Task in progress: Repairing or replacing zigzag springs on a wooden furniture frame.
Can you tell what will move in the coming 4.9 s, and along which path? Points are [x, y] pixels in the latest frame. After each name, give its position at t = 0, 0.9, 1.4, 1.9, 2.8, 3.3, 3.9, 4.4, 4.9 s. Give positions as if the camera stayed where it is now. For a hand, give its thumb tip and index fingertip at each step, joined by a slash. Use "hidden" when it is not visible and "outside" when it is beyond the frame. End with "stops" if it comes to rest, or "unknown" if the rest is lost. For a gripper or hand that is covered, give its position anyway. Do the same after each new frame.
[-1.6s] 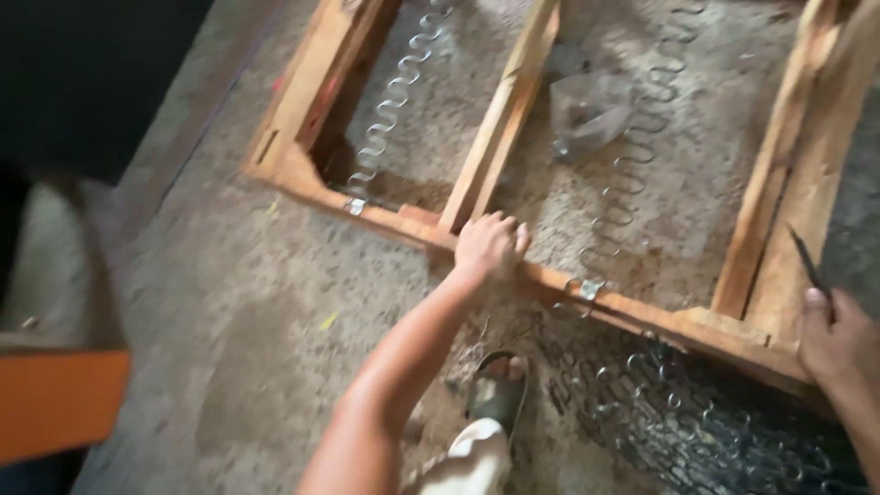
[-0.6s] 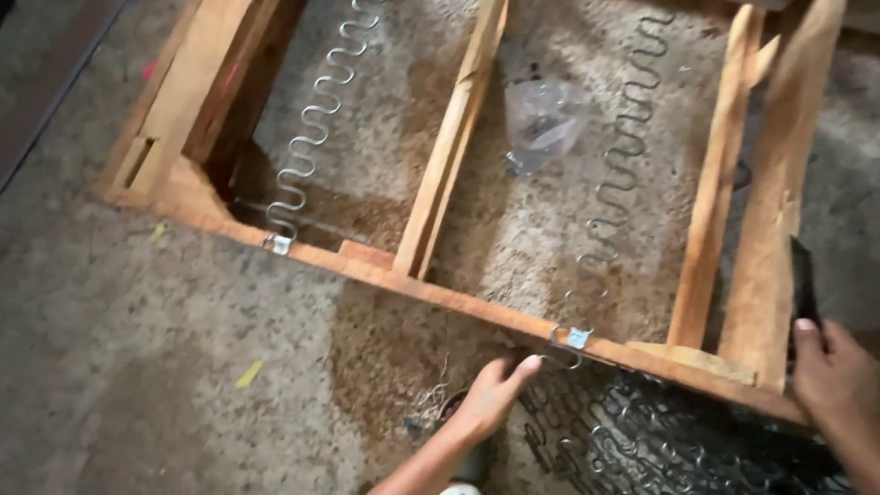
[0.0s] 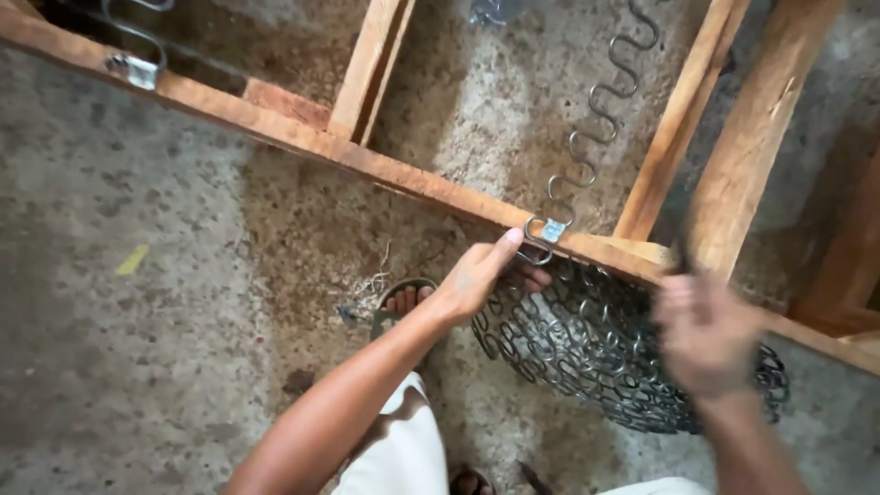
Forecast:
flat dark metal blade: [683, 258] [535, 230] [534, 234] [538, 237] [540, 237] [519, 225] [580, 205] [531, 224] [525, 220]
left hand: [510, 231]/[542, 263] [514, 224]/[514, 285] [511, 224]/[513, 285] [512, 228]/[512, 291] [512, 225]/[505, 287] [513, 225]/[505, 289] [516, 222]/[523, 276] [517, 219]/[526, 284] [511, 216]/[517, 283]
right hand: [677, 276]/[676, 270] [562, 261]/[567, 256] [564, 260]/[571, 256] [564, 261]/[579, 265] [560, 265]/[565, 260] [554, 258]/[563, 257] [584, 250]/[576, 228] [540, 258]/[543, 232] [537, 257]/[537, 235]

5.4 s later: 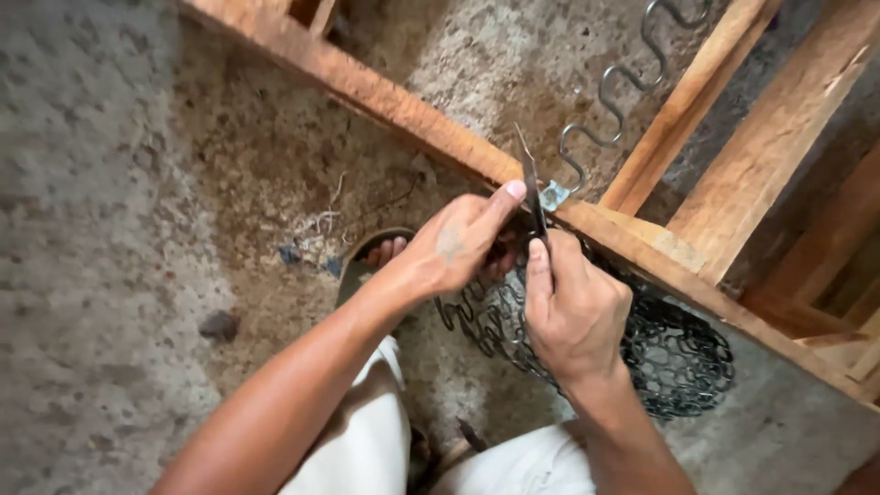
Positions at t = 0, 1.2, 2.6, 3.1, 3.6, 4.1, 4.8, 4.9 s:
flat dark metal blade: [533, 197] [531, 194] [544, 199] [539, 197] [545, 199] [543, 194] [564, 262] [566, 269]
left hand: [512, 185]/[496, 263] [514, 185]/[504, 260] [512, 187]/[506, 262] [518, 189]/[506, 265] [517, 186]/[505, 263] [517, 190]/[508, 264] [559, 286]/[541, 226] [571, 302]/[566, 246]
right hand: [535, 244]/[541, 236] [532, 240]/[542, 257] [546, 243]/[554, 245] [550, 238]/[560, 213] [566, 234]/[554, 232] [554, 241]/[542, 248] [583, 312]/[562, 306] [577, 325]/[555, 314]

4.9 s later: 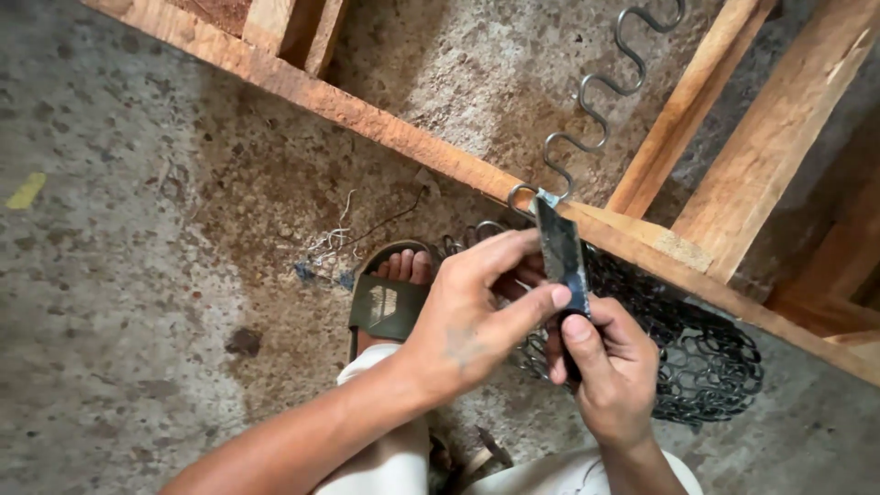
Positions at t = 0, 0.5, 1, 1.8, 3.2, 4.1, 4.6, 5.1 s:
flat dark metal blade: [562, 267] [556, 291] [561, 288] [549, 294] [592, 260] [536, 191] [529, 203] [528, 199]
left hand: [562, 298]/[558, 243] [547, 268]/[541, 303] [556, 329]/[563, 292] [526, 293]/[512, 229] [481, 256]/[471, 242] [511, 192]/[508, 251] [507, 188]/[511, 258] [507, 189]/[507, 262]
right hand: [579, 324]/[558, 313] [566, 352]/[550, 347] [575, 346]/[556, 342] [546, 344]/[552, 343] [579, 312]/[586, 306] [554, 238]/[559, 217] [548, 241]/[557, 235] [547, 244]/[555, 237]

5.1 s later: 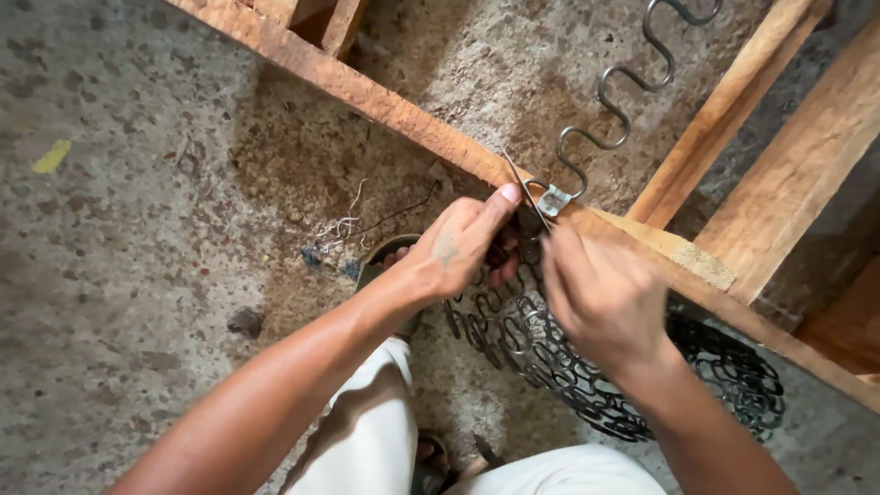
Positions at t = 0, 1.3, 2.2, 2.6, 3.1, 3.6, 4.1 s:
flat dark metal blade: [531, 199] [511, 179] [516, 187] [531, 202] [511, 170] [544, 217] [519, 190]
right hand: [548, 248]/[557, 241] [538, 234]/[548, 233] [542, 232]/[548, 217] [546, 237]/[551, 234] [545, 230]/[551, 219] [554, 245]/[559, 229] [548, 239]/[552, 227]

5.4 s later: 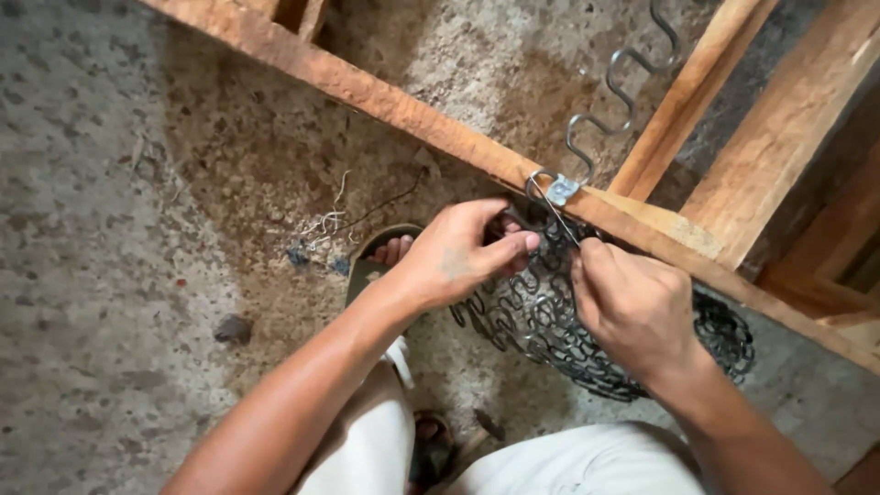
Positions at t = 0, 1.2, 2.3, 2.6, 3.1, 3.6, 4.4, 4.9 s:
flat dark metal blade: [555, 214] [544, 189] [540, 194] [548, 201] [530, 178] [522, 163] [533, 178] [555, 216]
left hand: [534, 243]/[516, 251] [527, 193]/[509, 270] [516, 193]/[505, 264] [518, 192]/[500, 260] [538, 248]/[515, 250] [532, 249]/[513, 245] stops
right hand: [562, 247]/[569, 244] [561, 226]/[569, 207] [559, 232]/[566, 226] [562, 236]/[569, 228] [556, 233]/[567, 233] [552, 221]/[565, 221] [557, 233]/[570, 236] [564, 246]/[571, 240]

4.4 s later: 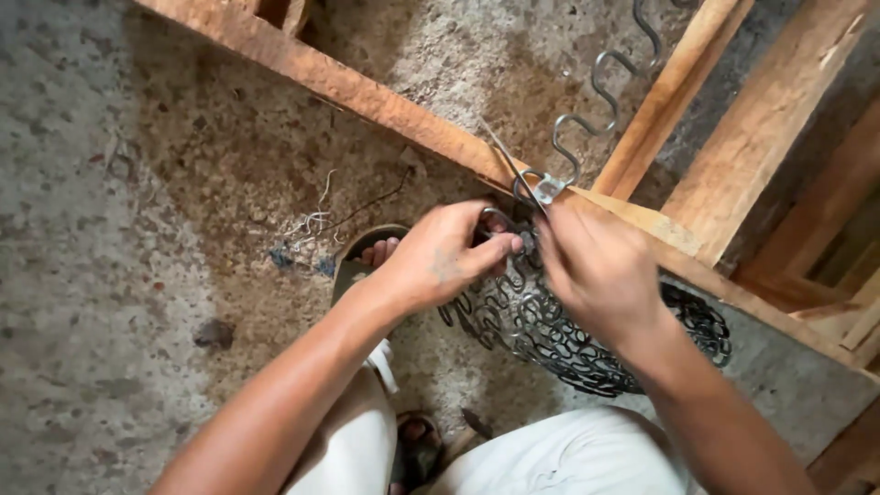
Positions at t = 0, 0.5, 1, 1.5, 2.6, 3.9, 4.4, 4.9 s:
flat dark metal blade: [520, 176] [541, 214] [544, 213] [508, 176] [496, 152] [526, 198] [539, 220] [516, 174]
left hand: [517, 243]/[495, 246] [515, 242]/[496, 248] [517, 241]/[499, 247] [515, 244]/[496, 250] [512, 241]/[499, 247] [501, 195]/[492, 271] [519, 239]/[495, 262] [515, 242]/[501, 251]
right hand: [544, 230]/[557, 232] [551, 243]/[557, 236] [546, 240]/[553, 235] [534, 231]/[547, 234] [524, 208]/[543, 211] [540, 240]/[554, 250] [540, 246]/[554, 251] [530, 225]/[546, 235]

